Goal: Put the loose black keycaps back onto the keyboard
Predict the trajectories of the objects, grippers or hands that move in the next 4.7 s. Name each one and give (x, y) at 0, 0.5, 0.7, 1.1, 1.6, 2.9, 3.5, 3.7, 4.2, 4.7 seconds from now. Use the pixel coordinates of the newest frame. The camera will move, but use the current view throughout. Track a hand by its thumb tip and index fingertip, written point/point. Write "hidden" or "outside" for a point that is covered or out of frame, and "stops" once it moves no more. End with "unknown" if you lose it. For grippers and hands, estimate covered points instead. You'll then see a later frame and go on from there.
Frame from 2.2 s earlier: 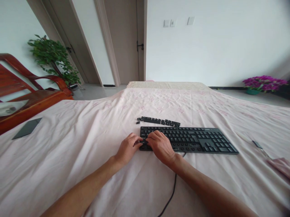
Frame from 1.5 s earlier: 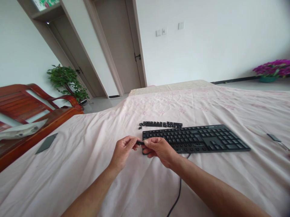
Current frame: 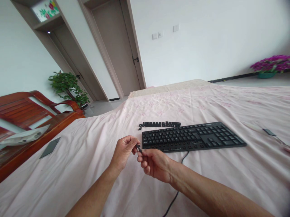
wide black keycap: (139, 149) (140, 147) (141, 146) (142, 145) (146, 144) (146, 144) (144, 145) stops
left hand: (138, 138)/(139, 144) (138, 140)/(139, 141) (137, 143)/(139, 142) (139, 144)/(141, 142) (138, 145)/(143, 144) (135, 146)/(144, 142) (135, 146)/(144, 142) (136, 146)/(144, 143) (137, 148)/(144, 145) (139, 151)/(144, 147)

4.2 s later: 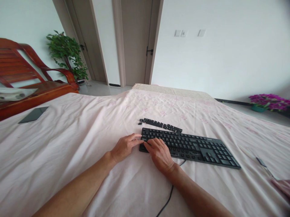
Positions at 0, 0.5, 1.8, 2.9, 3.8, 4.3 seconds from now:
left hand: (137, 142)/(144, 142) (138, 147)/(144, 143) (139, 146)/(144, 143) (140, 147)/(146, 145) (127, 126)/(132, 124) (127, 126)/(132, 124)
right hand: (146, 148)/(144, 146) (146, 148)/(145, 147) (148, 145)/(143, 143) (162, 142)/(152, 139) (147, 115)/(147, 117) (149, 114)/(148, 114)

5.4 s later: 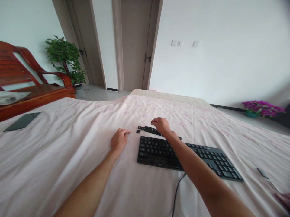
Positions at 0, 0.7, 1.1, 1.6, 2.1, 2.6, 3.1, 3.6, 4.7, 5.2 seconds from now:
small black keycap: (155, 122) (150, 155) stops
small black keycap: (146, 128) (146, 128) (146, 128) (146, 128) (146, 128) (146, 128) (146, 127) (149, 130) (155, 156) (154, 157)
right hand: (153, 124)/(152, 123) (151, 156)/(149, 155) (151, 156)/(149, 156) (150, 157)/(150, 160) (153, 159)/(150, 160) (149, 125)/(147, 126) (146, 126)/(146, 126) (150, 131)/(149, 131) (156, 158)/(157, 160) (155, 159)/(156, 162)

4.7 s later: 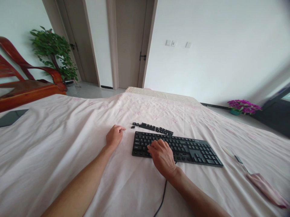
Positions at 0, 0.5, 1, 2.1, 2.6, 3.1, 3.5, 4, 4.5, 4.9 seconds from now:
small black keycap: (143, 124) (143, 124) (143, 124) (144, 124) (151, 121) (152, 121) (154, 149) (152, 150) (149, 149) (149, 149)
right hand: (150, 150)/(150, 152) (149, 150)/(150, 153) (152, 156)/(149, 156) (145, 120)/(145, 120) (152, 121)/(152, 121) (152, 123)/(151, 122) (155, 150)/(154, 150) (153, 151)/(155, 155) (158, 157)/(153, 157) (157, 142)/(154, 143)

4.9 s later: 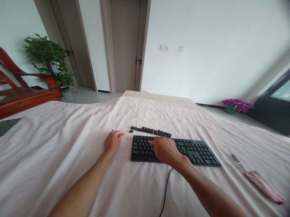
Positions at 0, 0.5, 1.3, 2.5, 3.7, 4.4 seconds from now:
small black keycap: (143, 128) (143, 128) (154, 125) (155, 153) (155, 154) (151, 154)
right hand: (155, 145)/(152, 147) (145, 125)/(145, 126) (155, 126)/(153, 124) (158, 155)/(154, 153) (157, 157)/(154, 155) (158, 132)/(156, 131)

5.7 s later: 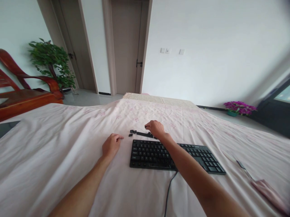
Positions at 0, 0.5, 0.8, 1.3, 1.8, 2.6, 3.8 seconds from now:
small black keycap: (147, 128) (160, 159) (158, 159) (157, 159) stops
right hand: (148, 129)/(146, 128) (162, 160)/(157, 157) (160, 161)/(158, 159) (161, 161)/(157, 158) (164, 163)/(158, 159) (161, 162)/(157, 159) (158, 131)/(156, 130)

